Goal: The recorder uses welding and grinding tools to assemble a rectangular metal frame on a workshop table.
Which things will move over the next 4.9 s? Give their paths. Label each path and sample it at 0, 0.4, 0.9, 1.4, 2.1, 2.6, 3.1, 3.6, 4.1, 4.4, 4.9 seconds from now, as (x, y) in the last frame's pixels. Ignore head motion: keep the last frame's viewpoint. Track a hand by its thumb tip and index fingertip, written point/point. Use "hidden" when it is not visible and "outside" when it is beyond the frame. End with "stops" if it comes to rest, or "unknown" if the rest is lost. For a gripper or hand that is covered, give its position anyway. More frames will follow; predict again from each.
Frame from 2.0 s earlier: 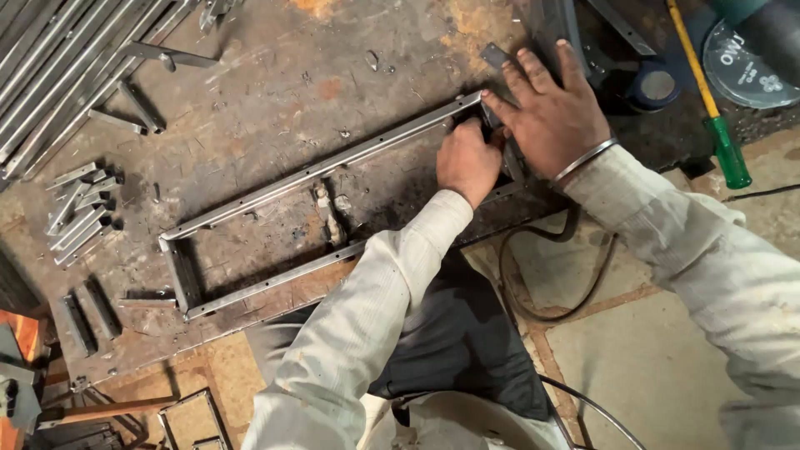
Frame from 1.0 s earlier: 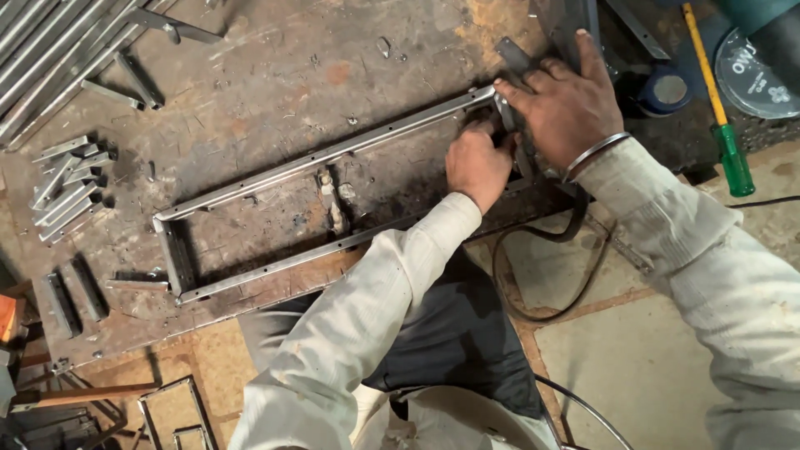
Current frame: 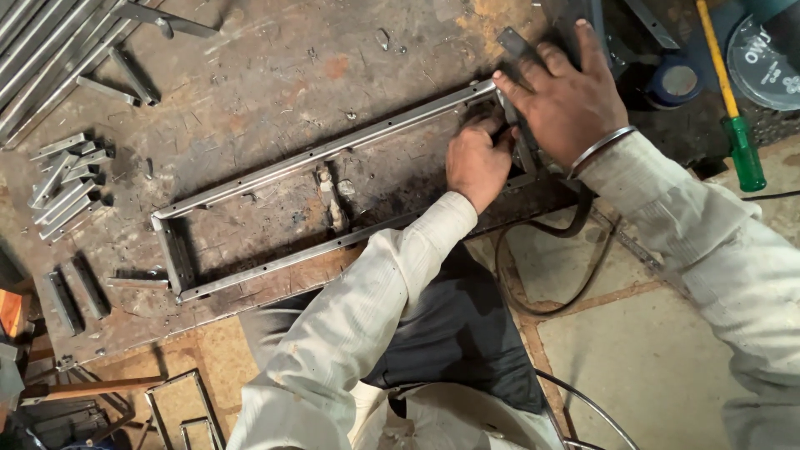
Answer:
black welding torch: hidden hidden hidden (677, 116) (619, 153) (614, 150) (618, 151) (667, 134) (721, 172) (731, 257) (685, 291)
left hand: (515, 128)/(510, 115) (514, 130)/(509, 116) (517, 130)/(508, 122) (513, 130)/(504, 108) (515, 130)/(511, 121) (521, 130)/(512, 124) (526, 132)/(508, 148) (525, 132)/(510, 136) (537, 145)/(514, 104) (619, 332)/(605, 236) (642, 409)/(620, 273)
right hand: (521, 111)/(499, 77) (526, 99)/(502, 74) (573, 43)/(602, 2) (708, 148)/(663, 168) (634, 179)/(646, 211) (628, 176)/(644, 207) (632, 176)/(650, 210) (677, 154)/(666, 180) (742, 213)/(723, 228) (760, 298)/(740, 292) (731, 338)/(756, 309)

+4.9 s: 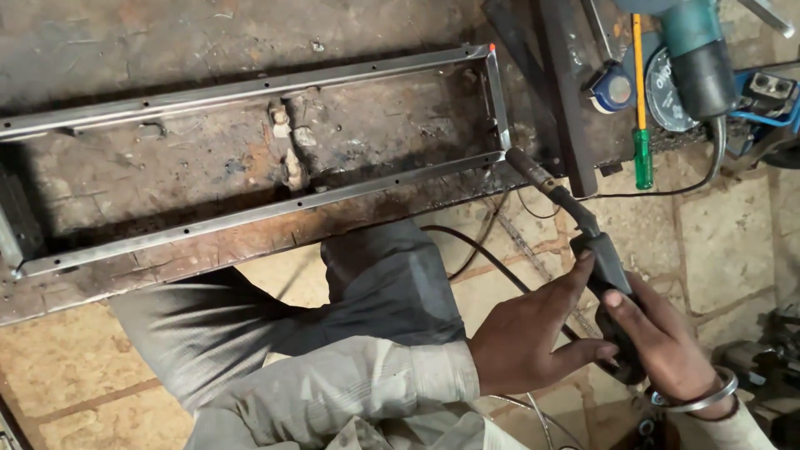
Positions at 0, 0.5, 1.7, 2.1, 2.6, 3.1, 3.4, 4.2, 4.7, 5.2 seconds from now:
black welding torch: (602, 265) (586, 258) (595, 180) (584, 174) (570, 173) (595, 169) (578, 180) (554, 176) (528, 154) (542, 142)
left hand: (608, 357)/(579, 249) (593, 353)/(561, 248) (621, 261)/(571, 162) (616, 260)/(562, 166) (602, 256)/(553, 165) (601, 262)/(566, 171) (432, 90)/(421, 54) (414, 66)/(399, 55) (415, 71)/(393, 62) (411, 67)/(388, 62)
right hand: (617, 299)/(620, 278) (601, 292)/(589, 286) (600, 208)/(585, 212) (595, 206)/(579, 193) (587, 236)/(578, 203) (601, 204)/(589, 210) (582, 208)/(569, 217) (555, 212)/(559, 178) (530, 185)/(538, 166) (543, 177)/(535, 187)

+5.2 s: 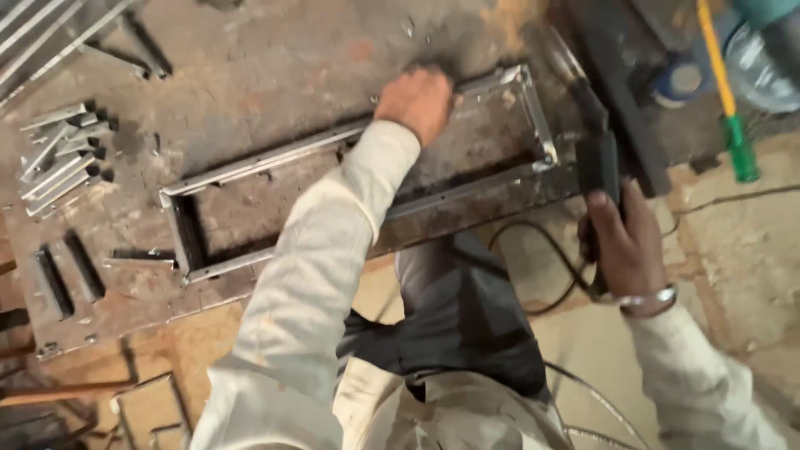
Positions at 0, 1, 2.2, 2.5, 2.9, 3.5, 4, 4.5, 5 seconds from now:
black welding torch: (596, 156) (355, 218) (322, 279) (318, 286) (260, 231) (217, 258) (208, 260) (219, 246) (238, 298)
left hand: (461, 99)/(441, 97) (150, 368)/(144, 361) (318, 289)/(281, 252) (333, 295)/(286, 252) (256, 298)/(227, 259) (217, 310)/(190, 266) (212, 312)/(185, 270) (219, 298)/(189, 262) (234, 380)/(194, 326)
right hand: (597, 193)/(595, 204) (370, 259)/(392, 255) (344, 319)/(363, 297) (338, 320)/(337, 280) (271, 252)/(302, 255) (246, 257)/(274, 262) (241, 260)/(265, 260) (254, 242)/(278, 242) (272, 288)/(305, 270)

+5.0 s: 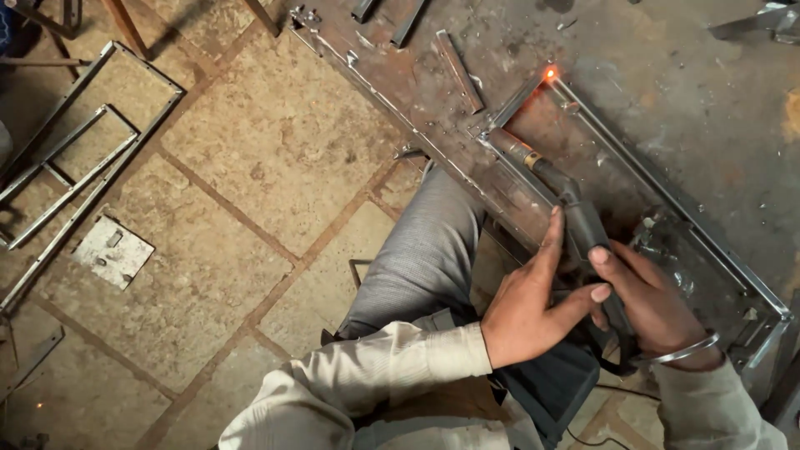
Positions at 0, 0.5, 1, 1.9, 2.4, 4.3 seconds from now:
black welding torch: (585, 228) (582, 236) (577, 234) (650, 361) outside hidden
left hand: (601, 295)/(548, 204) (598, 307)/(546, 215) (591, 302)/(542, 214) (591, 312)/(589, 252) (586, 306)/(590, 261) outside
right hand: (601, 249)/(578, 249) (598, 263)/(576, 267) (591, 259)/(569, 260) (684, 393)/(656, 384) outside (607, 355)/(618, 357)

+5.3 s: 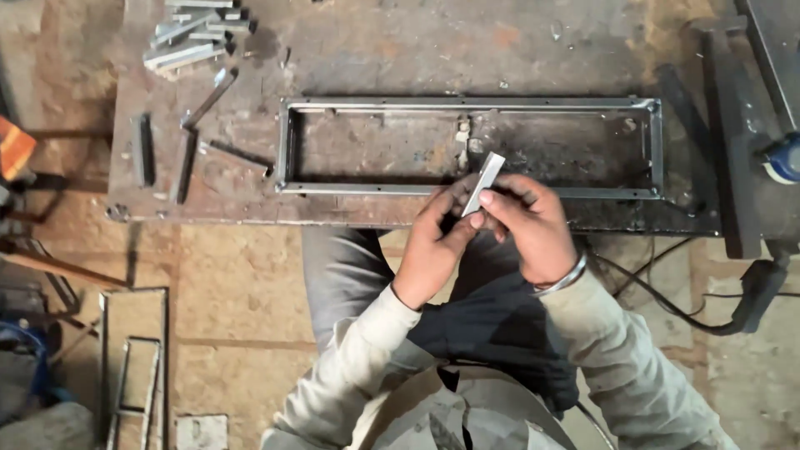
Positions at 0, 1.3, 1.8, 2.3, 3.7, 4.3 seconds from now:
short square metal tube: (482, 185) (484, 190) (477, 132) (479, 131) (472, 130) (493, 168)
left hand: (477, 215)/(474, 183) (469, 238)/(495, 244) (456, 247)/(477, 251) (463, 234)/(469, 235) (477, 169)/(450, 169) (495, 198)/(523, 140)
right hand: (491, 200)/(484, 191) (487, 189)/(486, 190) (483, 131)/(483, 134) (484, 130)/(484, 130) (479, 144)/(480, 145) (500, 161)/(498, 169)

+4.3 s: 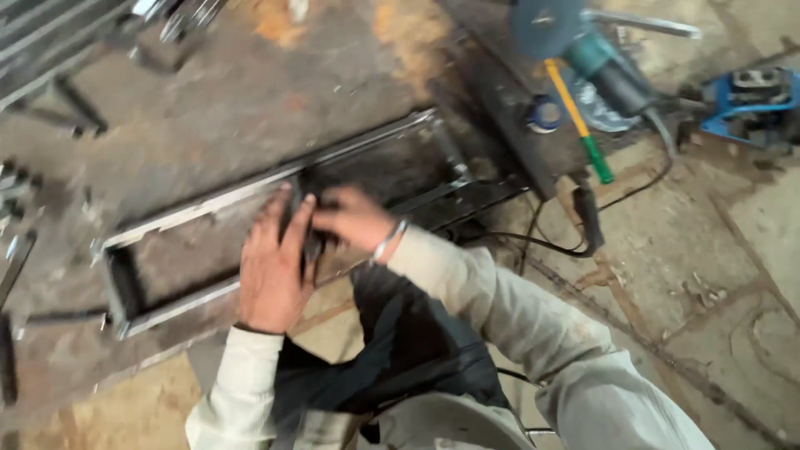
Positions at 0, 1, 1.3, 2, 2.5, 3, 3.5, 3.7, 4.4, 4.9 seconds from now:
teal angle grinder: (594, 60) (623, 219) (627, 243) (430, 201) (391, 157) (354, 202) (350, 196) (335, 208) (341, 181) (337, 186)
short square metal tube: (304, 225) (161, 272) (236, 229) (245, 245) (257, 237) (260, 245) (263, 240) stops
left hand: (314, 253)/(308, 198) (146, 265)/(168, 262) (251, 229)/(232, 242) (261, 247)/(241, 239) (266, 240)/(247, 240) (263, 247)/(247, 243) (269, 248)/(252, 243) stops

